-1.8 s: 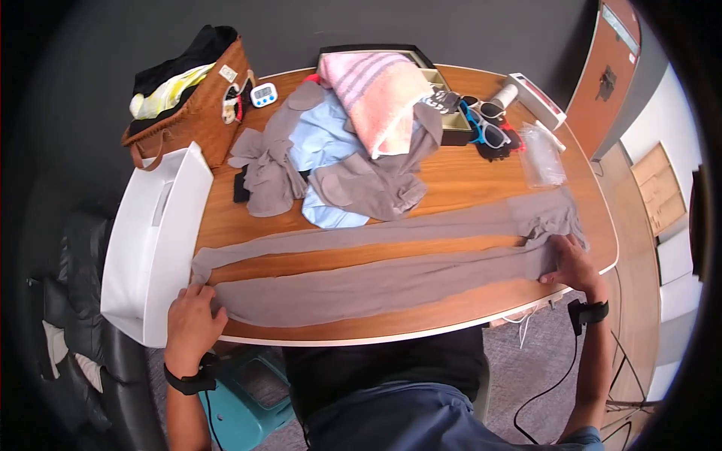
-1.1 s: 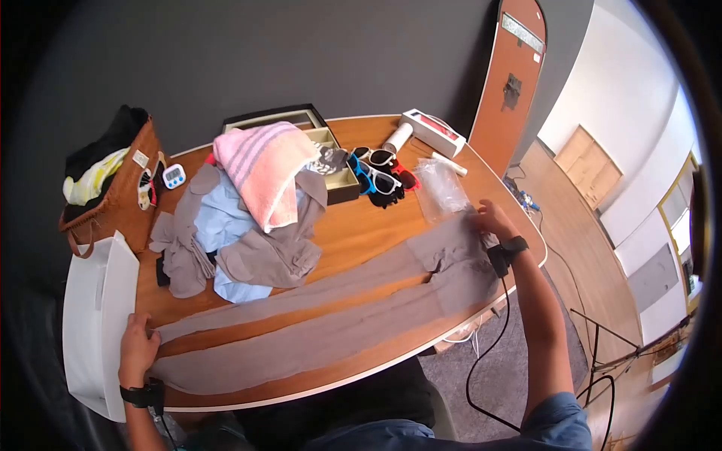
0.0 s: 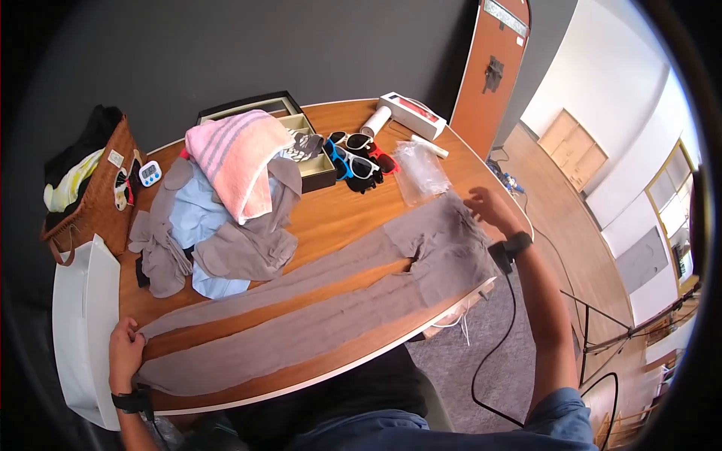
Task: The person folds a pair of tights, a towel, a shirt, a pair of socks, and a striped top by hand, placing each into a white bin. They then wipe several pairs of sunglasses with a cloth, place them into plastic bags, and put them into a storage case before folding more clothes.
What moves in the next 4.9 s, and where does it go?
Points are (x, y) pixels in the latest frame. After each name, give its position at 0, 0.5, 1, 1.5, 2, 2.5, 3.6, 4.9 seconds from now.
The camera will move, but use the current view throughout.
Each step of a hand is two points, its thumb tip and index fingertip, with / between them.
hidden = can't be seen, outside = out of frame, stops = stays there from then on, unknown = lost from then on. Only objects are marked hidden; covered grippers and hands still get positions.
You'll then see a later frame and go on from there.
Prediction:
grey tights: (336, 318) (314, 327) (311, 330) (317, 323) (323, 313) (310, 309) (332, 306) (317, 315)
left hand: (137, 337)/(133, 328) (130, 340)/(129, 331) (120, 338)/(117, 330) (130, 349)/(129, 337) (139, 381)/(139, 370) (136, 381)/(137, 377) (117, 321)/(115, 316) (143, 368)/(134, 358)
right hand: (464, 203)/(471, 192) (461, 193)/(463, 196) (472, 192)/(473, 195) (479, 193)/(481, 197) (504, 210)/(510, 202) (508, 233)/(512, 236) (480, 187)/(482, 184) (511, 225)/(510, 213)

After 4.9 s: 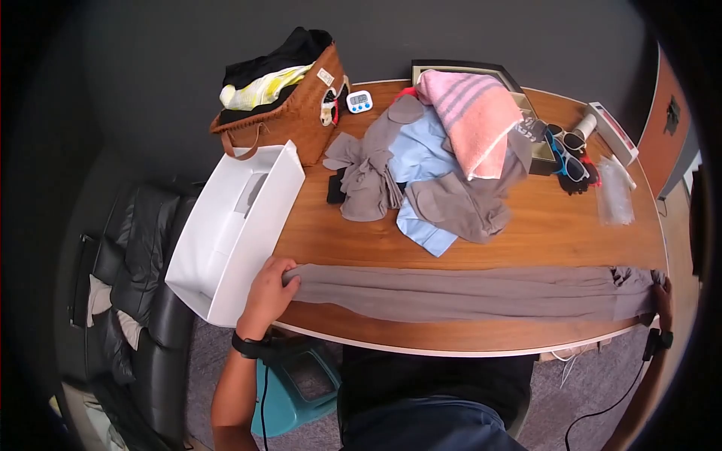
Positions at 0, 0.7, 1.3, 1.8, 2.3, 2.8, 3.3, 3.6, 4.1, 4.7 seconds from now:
grey tights: (496, 293) (518, 305) (456, 299) (428, 291) (488, 290) (484, 296) (495, 285) (461, 299) (442, 296) (209, 218)
left hand: (297, 279)/(292, 267) (458, 293)/(476, 272) (393, 283)/(403, 256) (324, 273)/(318, 249) (391, 301)/(387, 274) (402, 289)/(403, 274) (467, 316)/(473, 305) (413, 280)/(419, 269) (434, 300)/(413, 245) (206, 216)/(214, 196)
right hand: (658, 286)/(661, 274) (550, 337)/(543, 256) (559, 288)/(575, 281) (534, 305)/(556, 297) (599, 256)/(604, 244) (534, 271)/(543, 245) (531, 284)/(537, 251) (506, 276)/(512, 256) (461, 296)/(465, 277) (407, 276)/(400, 253)

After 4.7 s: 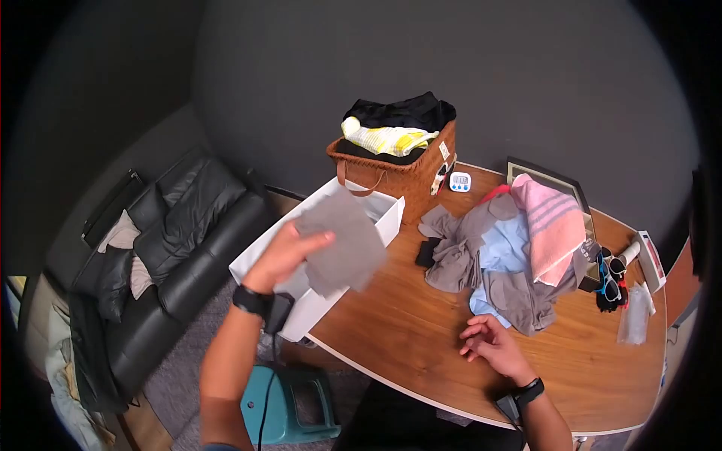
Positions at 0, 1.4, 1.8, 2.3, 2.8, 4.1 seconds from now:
grey tights: (344, 242) hidden (342, 224) stops
grey tights: (525, 300) (525, 300) (529, 305) (521, 325) (472, 345) (515, 349)
left hand: (335, 237)/(341, 221) (402, 216)/(404, 215) (501, 303)/(512, 289) (483, 323)/(492, 317) (423, 355)/(428, 357) (468, 338)/(471, 325)
right hand: (470, 344)/(471, 325) (471, 342)/(461, 341) (470, 350)/(463, 348) (467, 391)/(459, 385) (496, 334)/(497, 321) (534, 351)/(539, 336)

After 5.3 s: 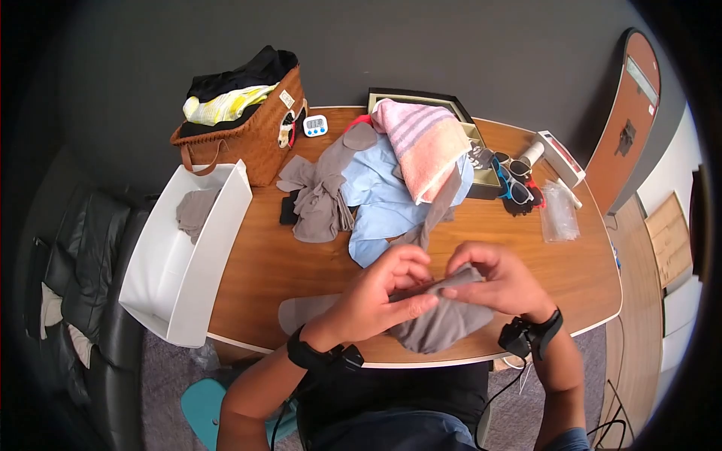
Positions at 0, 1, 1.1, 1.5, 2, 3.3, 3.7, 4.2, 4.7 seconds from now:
grey tights: (440, 316) (458, 286) (451, 286) (439, 309) (457, 307) (410, 291) (404, 285) (399, 296) (401, 294)
left hand: (430, 302)/(429, 269) (303, 299)/(315, 263) (275, 290)/(286, 258) (249, 290)/(251, 281) (260, 277)/(258, 284) (251, 272)/(252, 268) (240, 254)/(242, 247) (253, 286)/(247, 284) (238, 273)/(238, 272)
right hand: (448, 300)/(446, 278) (658, 257)/(658, 238) (634, 260)/(638, 245) (590, 279)/(591, 280) (592, 279)/(592, 275) (513, 269)/(514, 273) (519, 263)/(519, 266) (512, 270)/(513, 274) (507, 273)/(509, 279)

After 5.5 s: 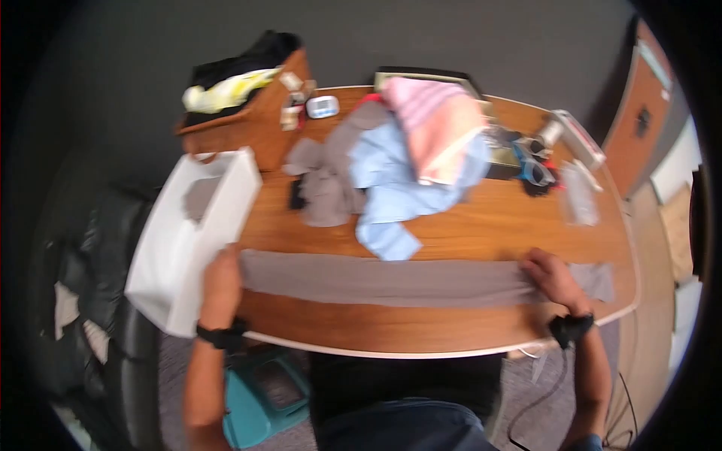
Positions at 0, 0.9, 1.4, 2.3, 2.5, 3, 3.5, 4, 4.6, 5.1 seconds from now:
grey tights: (423, 282) (478, 284) (501, 276) (440, 278) (443, 279) (425, 290) (421, 290) (419, 289) (416, 292) (421, 289)
left hand: (230, 256)/(234, 256) (247, 261)/(244, 257) (328, 271)/(328, 244) (356, 278)/(346, 244) (356, 280)/(351, 247) (383, 283)/(387, 278) (388, 291)/(385, 266) (384, 289)/(388, 265) (380, 285)/(388, 271) (385, 289)/(392, 270)
right hand: (525, 266)/(527, 268) (608, 280)/(611, 282) (656, 239)/(658, 234) (548, 263)/(560, 254) (540, 273)/(547, 271) (465, 277)/(472, 264) (468, 283)/(483, 277) (470, 276)/(481, 247) (462, 299)/(463, 282) (463, 278)/(474, 267)

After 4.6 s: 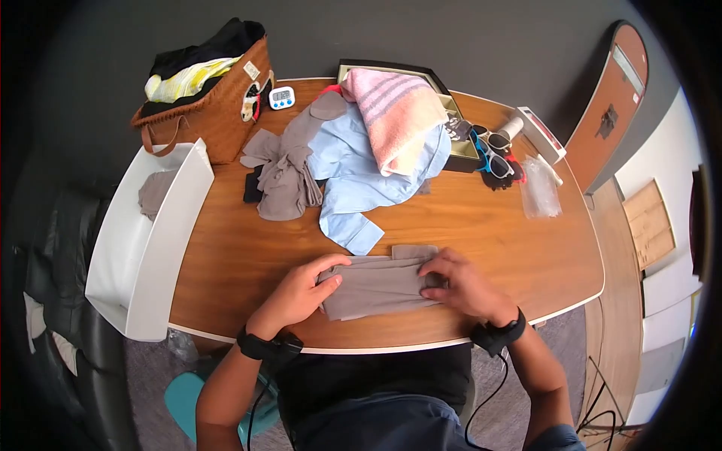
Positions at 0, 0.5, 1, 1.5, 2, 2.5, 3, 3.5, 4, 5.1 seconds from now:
grey tights: (379, 285) (384, 282) (369, 293) (340, 278) (106, 198) (141, 235) (136, 231) stops
grey tights: (284, 174) (284, 174) (284, 174) (284, 174) (284, 174) (284, 174) (284, 174) (292, 159) (320, 214) (431, 296)
left hand: (341, 279)/(348, 264) (346, 283)/(352, 264) (364, 287)/(358, 257) (329, 292)/(326, 240) (99, 202)/(92, 187) (137, 226)/(129, 225) (210, 198)/(206, 185) (321, 192)/(311, 194) (361, 273)/(361, 246) (376, 281)/(374, 276)
right hand: (427, 291)/(427, 274) (427, 270)/(437, 258) (393, 297)/(385, 266) (353, 293)/(341, 251) (324, 291)/(317, 280) (323, 293)/(317, 285) (329, 294)/(314, 296) (346, 250)/(335, 246) (362, 242)/(349, 240) (604, 278)/(589, 243)

